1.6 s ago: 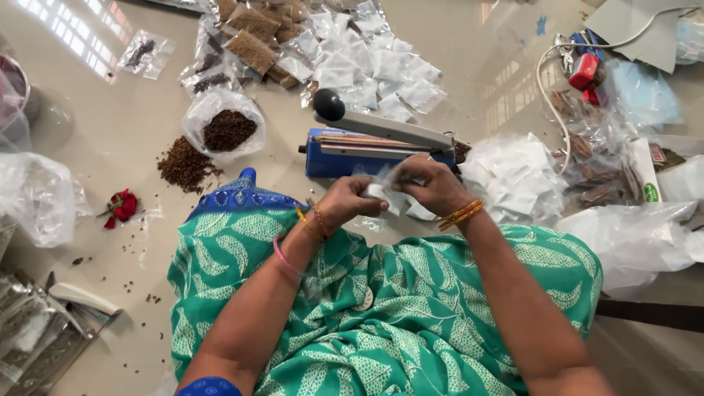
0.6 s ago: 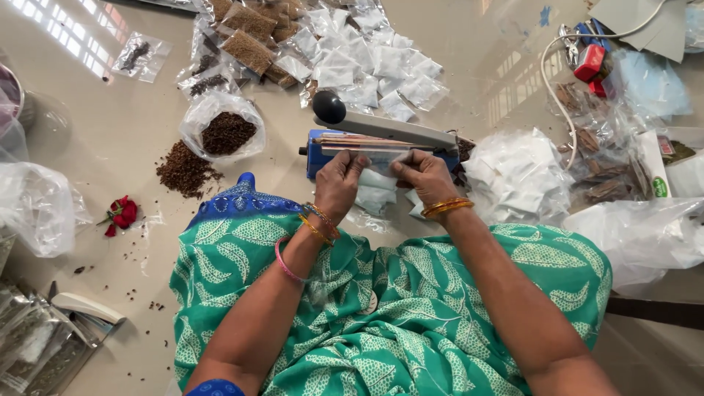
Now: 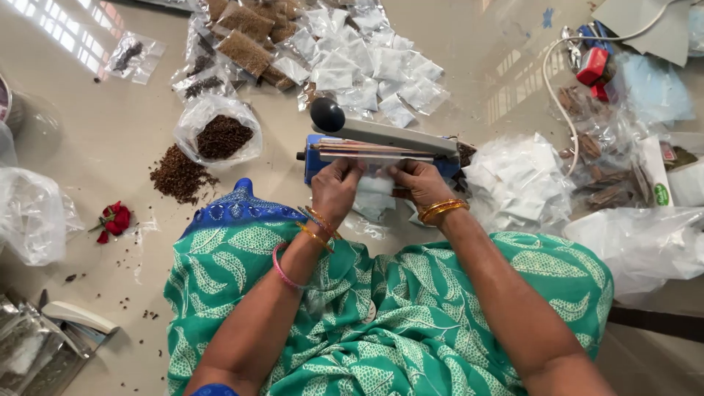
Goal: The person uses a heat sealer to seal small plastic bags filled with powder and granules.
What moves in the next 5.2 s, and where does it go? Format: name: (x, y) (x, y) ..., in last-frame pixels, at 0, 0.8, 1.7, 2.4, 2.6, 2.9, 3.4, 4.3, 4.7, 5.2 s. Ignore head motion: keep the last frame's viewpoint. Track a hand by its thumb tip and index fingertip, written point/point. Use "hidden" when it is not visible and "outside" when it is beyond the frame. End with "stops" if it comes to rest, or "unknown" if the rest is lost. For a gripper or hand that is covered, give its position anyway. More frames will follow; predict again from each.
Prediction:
blue heat sealer with grey lever: (382, 151) (382, 151) (371, 167) (377, 163) (378, 166) (377, 155) stops
small bag of white powder: (376, 178) (376, 176) (383, 181) (378, 170) (384, 173) (378, 169) (393, 166) hidden hidden hidden
left hand: (363, 164)/(360, 164) (359, 157)/(362, 175) (359, 170)/(359, 166) (352, 171)/(351, 161) (360, 173)/(354, 163) (367, 165)/(374, 170) (331, 150)/(359, 158) (355, 167)/(370, 180) (378, 196)/(380, 191) (385, 203)/(390, 195)
right hand: (393, 166)/(386, 166) (389, 161)/(395, 170) (245, 139)/(255, 94) (244, 127)/(277, 113) (275, 140)/(287, 100) (387, 146)/(383, 139) (350, 186)/(350, 154) (437, 121)/(438, 126) (436, 211)/(436, 207) (398, 187)/(404, 164)

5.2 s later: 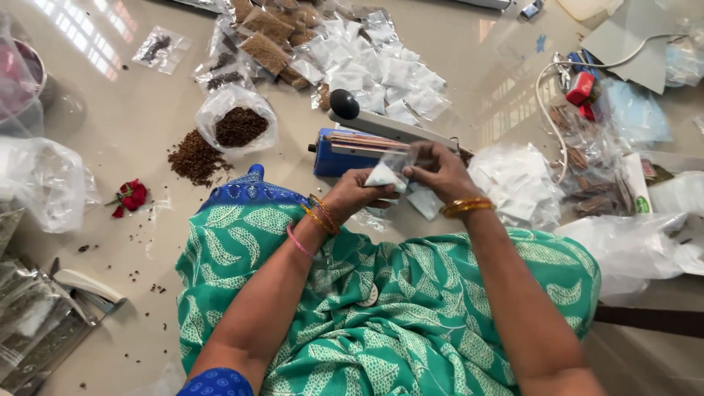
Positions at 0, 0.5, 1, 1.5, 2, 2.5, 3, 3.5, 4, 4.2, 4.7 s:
small bag of white powder: (388, 174) (393, 175) (397, 171) (390, 174) (424, 174) (427, 217) stops
small bag of white powder: hidden hidden hidden hidden (424, 195) (424, 195) (421, 186) (397, 164) (404, 164) (400, 164) (396, 171)
left hand: (391, 187)/(396, 182) (377, 164)/(385, 164) (383, 165)/(390, 165) (375, 162)/(380, 165) (370, 161)/(374, 166) (354, 186)/(346, 176) (371, 167)/(364, 157) (393, 185)/(397, 174) (392, 178)/(397, 173) (390, 175)/(395, 171) (386, 163)/(389, 166)
right hand: (405, 172)/(412, 152) (409, 164)/(406, 167) (410, 163)/(406, 168) (406, 169)/(403, 169) (437, 172)/(435, 170) (444, 206)/(438, 205) (439, 180)/(433, 168) (412, 151)/(414, 147) (437, 139)/(440, 137) (420, 158)/(419, 156) (411, 165)/(410, 166)

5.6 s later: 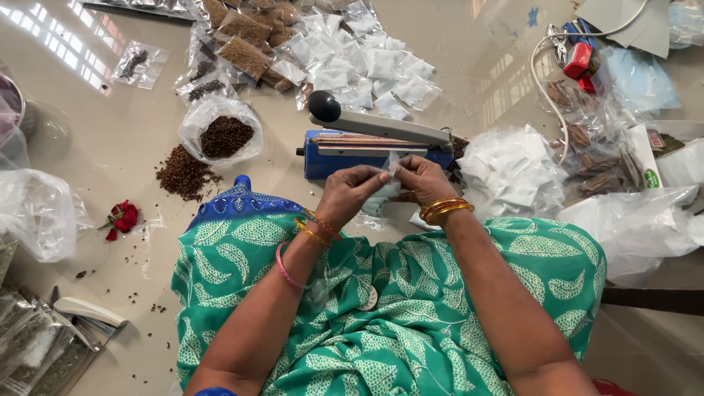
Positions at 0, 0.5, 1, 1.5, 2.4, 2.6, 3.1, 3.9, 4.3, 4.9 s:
small bag of white powder: (386, 180) (373, 175) (371, 174) (375, 173) (370, 167) (374, 165) (370, 163) (380, 167) (382, 165) (366, 164)
left hand: (384, 178)/(387, 176) (359, 160)/(365, 164) (357, 159)/(364, 160) (358, 157)/(365, 164) (353, 150)/(358, 163) (362, 155)/(367, 171) (365, 160)/(368, 169) (366, 167)/(359, 162) (362, 176)/(355, 168) (350, 153)/(366, 165)
right hand: (394, 166)/(392, 170) (391, 171)/(387, 175) (378, 173)/(376, 175) (390, 160)/(392, 162) (383, 157)/(388, 166) (384, 155)/(388, 163) (403, 142)/(410, 157) (261, 123)/(289, 115) (267, 118)/(293, 115) (377, 175)/(380, 158)

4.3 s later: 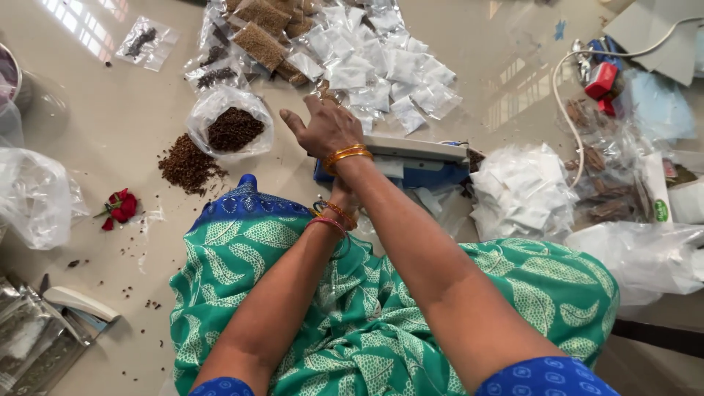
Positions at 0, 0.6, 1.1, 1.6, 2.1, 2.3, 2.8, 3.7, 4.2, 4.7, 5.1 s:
small bag of white powder: (444, 230) (444, 230) (444, 230) (444, 230) (444, 230) (444, 230) (438, 229) (398, 187) (395, 182) (389, 181) (389, 177)
small bag of white powder: (391, 168) (379, 167) (355, 163) (390, 162) (406, 131) hidden hidden hidden hidden hidden hidden
left hand: (370, 178)/(362, 169) (362, 155)/(376, 167) (339, 149)/(363, 167) (380, 160)/(385, 162) (360, 154)/(377, 178) (367, 159)/(380, 180) (359, 157)/(378, 178) (400, 198)/(403, 186) (380, 163)/(385, 166) (374, 162)/(377, 172) (372, 161)/(374, 172)
right hand: (285, 114)/(309, 113) (390, 179)/(393, 162) (356, 181)/(361, 150) (404, 164)/(414, 160) (420, 140)/(422, 142) (443, 133)/(444, 140) (438, 217)/(453, 205) (413, 164)/(422, 149) (408, 164)/(409, 166) (399, 169)/(404, 169) (401, 162)/(405, 170)

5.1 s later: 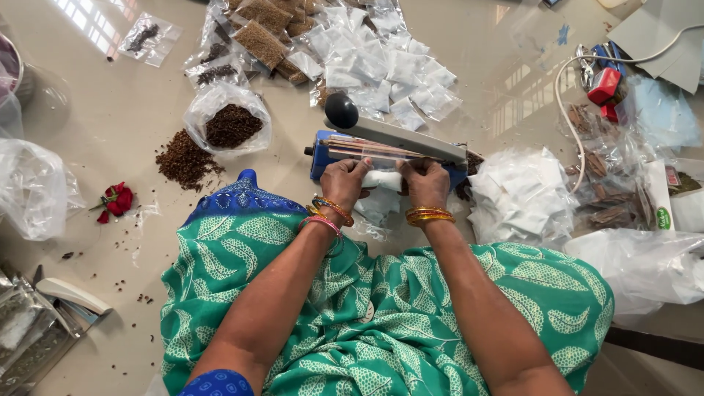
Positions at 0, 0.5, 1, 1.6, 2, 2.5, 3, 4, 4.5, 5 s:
right hand: (399, 160)/(402, 168) (398, 158)/(402, 168) (400, 162)/(402, 169) (406, 158)/(409, 167) (410, 159)/(415, 166) (422, 156)/(421, 164) (415, 144)/(417, 156) (366, 110)/(345, 88) (249, 123)/(265, 93) (265, 114)/(286, 102)

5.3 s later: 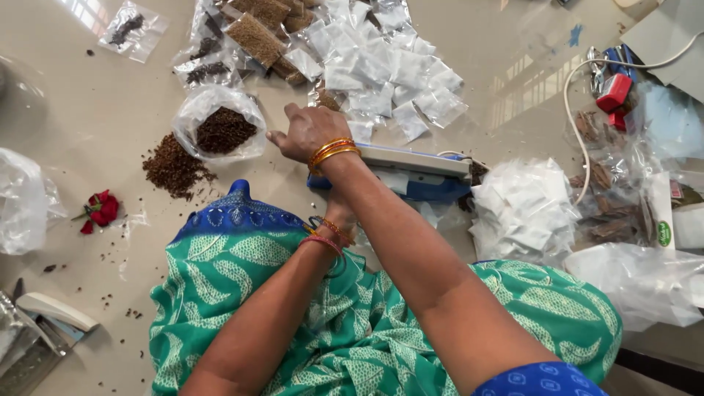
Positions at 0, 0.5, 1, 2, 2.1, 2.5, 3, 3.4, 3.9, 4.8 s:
small bag of white powder: (394, 181) (393, 179) (392, 185) (406, 202) (407, 210) hidden hidden hidden hidden hidden
small bag of white powder: hidden hidden (431, 239) (431, 239) (431, 239) (431, 239) (431, 239) (407, 226) (409, 208) (385, 207)
left hand: (368, 175)/(366, 173) (367, 183)/(365, 182) (375, 177)/(380, 183) (384, 198)/(394, 196) (384, 204)/(395, 204) (365, 187)/(371, 196) (375, 196)/(378, 196) (401, 240)/(401, 204) (396, 199)/(401, 200) (370, 185)/(370, 195)
right hand: (270, 135)/(294, 120) (277, 144)/(295, 118) (384, 169)/(388, 141) (421, 217)/(432, 185) (425, 216)/(425, 191) (473, 136)/(468, 144) (440, 219)/(455, 212) (425, 223)/(424, 214) (419, 198)/(414, 198) (399, 195)/(400, 199)

